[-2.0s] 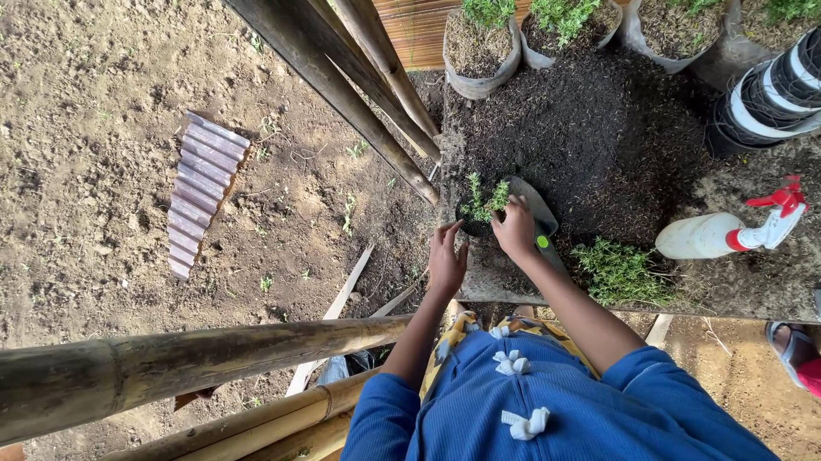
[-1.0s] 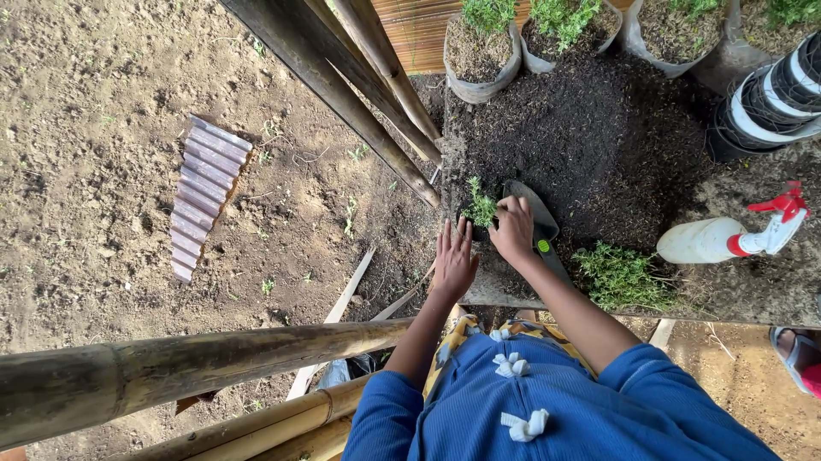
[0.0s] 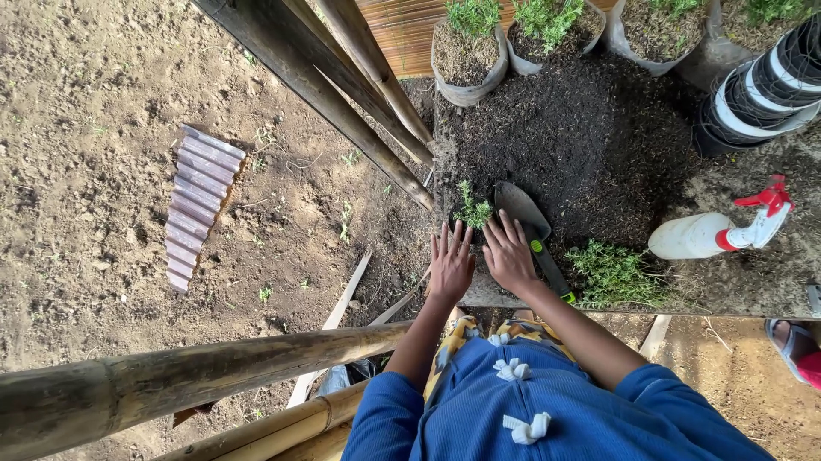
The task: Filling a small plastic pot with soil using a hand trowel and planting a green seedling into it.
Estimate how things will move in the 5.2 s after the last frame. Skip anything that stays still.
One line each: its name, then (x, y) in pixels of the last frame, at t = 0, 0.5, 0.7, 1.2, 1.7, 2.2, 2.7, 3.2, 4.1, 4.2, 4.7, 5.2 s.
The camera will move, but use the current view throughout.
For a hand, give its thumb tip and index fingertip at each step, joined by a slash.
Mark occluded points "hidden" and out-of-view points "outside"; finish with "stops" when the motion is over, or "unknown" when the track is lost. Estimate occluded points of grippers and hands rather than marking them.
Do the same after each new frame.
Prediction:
white spray bottle with red trigger: (713, 234) (713, 234) (713, 234) (713, 234) (713, 234) (713, 234) (713, 234) (713, 234) (714, 231) (714, 234) (754, 265) (564, 303)
left hand: (475, 257)/(471, 229) (468, 256)/(465, 230) (465, 258)/(464, 231) (465, 261)/(468, 230) (471, 253)/(464, 219) (467, 257)/(466, 214) (477, 260)/(467, 222) (474, 261)/(472, 228) (471, 246)/(438, 229) (470, 241)/(444, 229) (456, 230)/(454, 215) (463, 248)/(442, 224)
right hand: (483, 245)/(482, 227) (481, 254)/(469, 233) (481, 252)/(470, 231) (493, 241)/(483, 220) (479, 231)/(491, 222) (485, 233)/(497, 231) (483, 244)/(485, 228) (480, 256)/(475, 229) (730, 216)/(756, 201) (731, 212)/(772, 195) (768, 240)/(763, 234) (547, 291)/(542, 278)

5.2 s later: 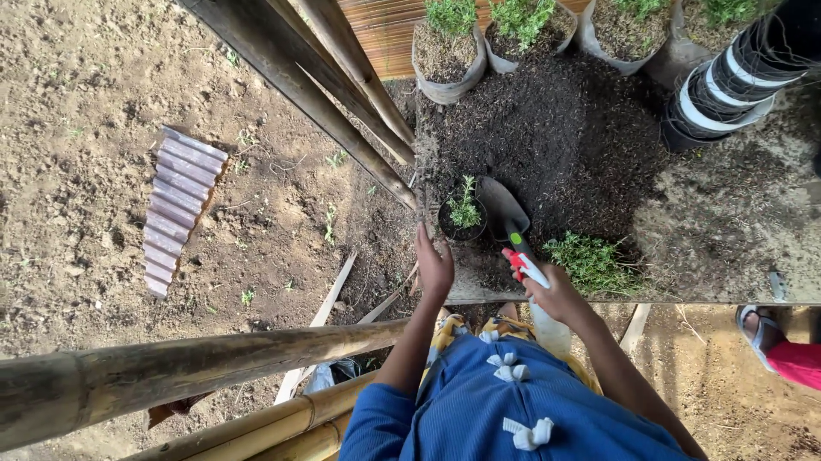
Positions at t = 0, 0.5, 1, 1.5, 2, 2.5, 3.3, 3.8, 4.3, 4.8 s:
left hand: (444, 243)/(423, 219) (460, 272)/(460, 238) (456, 261)/(453, 228) (464, 265)/(453, 234) (461, 277)/(454, 246) stops
right hand: (525, 282)/(520, 270) (518, 288)/(515, 289) (519, 286)/(517, 286) (515, 286)/(513, 288) (507, 285)/(507, 287) (513, 271)/(517, 275) (512, 277)/(518, 286) (503, 280)/(514, 290) (508, 278)/(521, 291) (507, 280)/(522, 294)

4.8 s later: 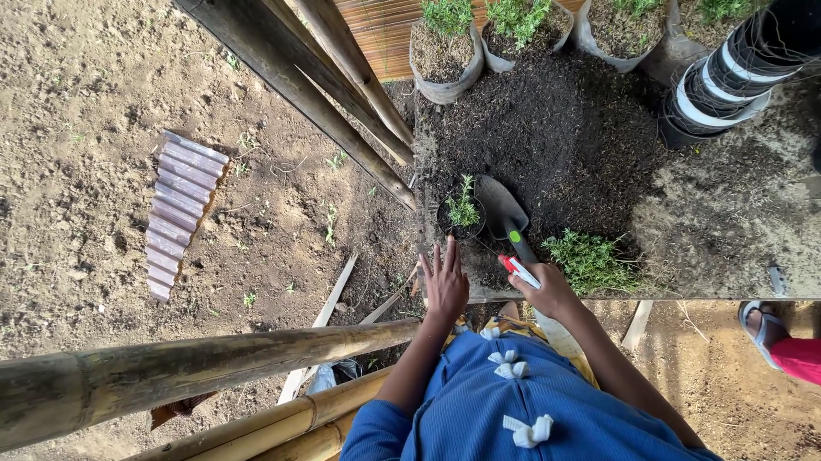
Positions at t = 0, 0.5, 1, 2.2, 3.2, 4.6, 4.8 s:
white spray bottle with red trigger: (539, 297) (546, 295) (543, 295) (706, 248) (686, 225) stops
left hand: (462, 277)/(456, 245) (463, 276)/(456, 246) (462, 278)/(456, 246) (449, 265)/(445, 238) (438, 228)/(424, 208) (443, 234)/(448, 222) (439, 231)/(444, 218)
right hand: (511, 279)/(525, 293) (521, 276)/(532, 291) (516, 280)/(528, 290) (726, 222)/(718, 210) (713, 235)/(763, 247) (471, 176)/(463, 169) (470, 172)/(465, 161)

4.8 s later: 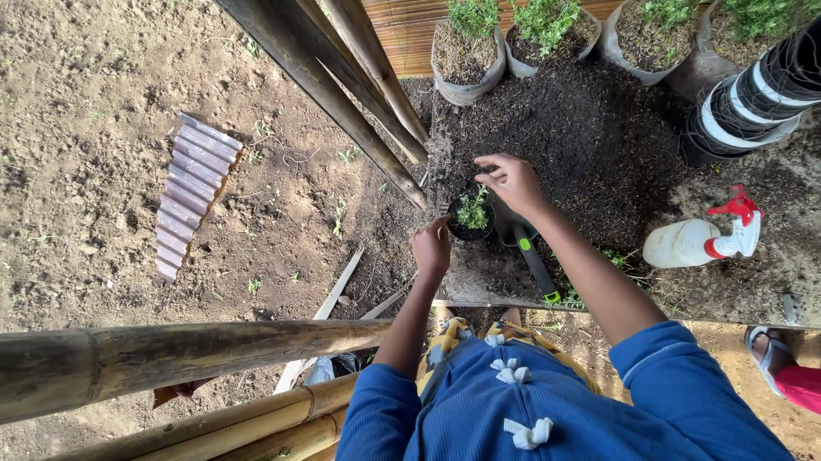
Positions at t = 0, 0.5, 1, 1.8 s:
left hand: (446, 230)/(452, 218) (443, 223)/(447, 217) (446, 218)/(446, 206) (451, 184)/(458, 177)
right hand: (481, 174)/(477, 162) (493, 202)/(489, 199) (495, 188)/(486, 177) (481, 169)/(475, 163)

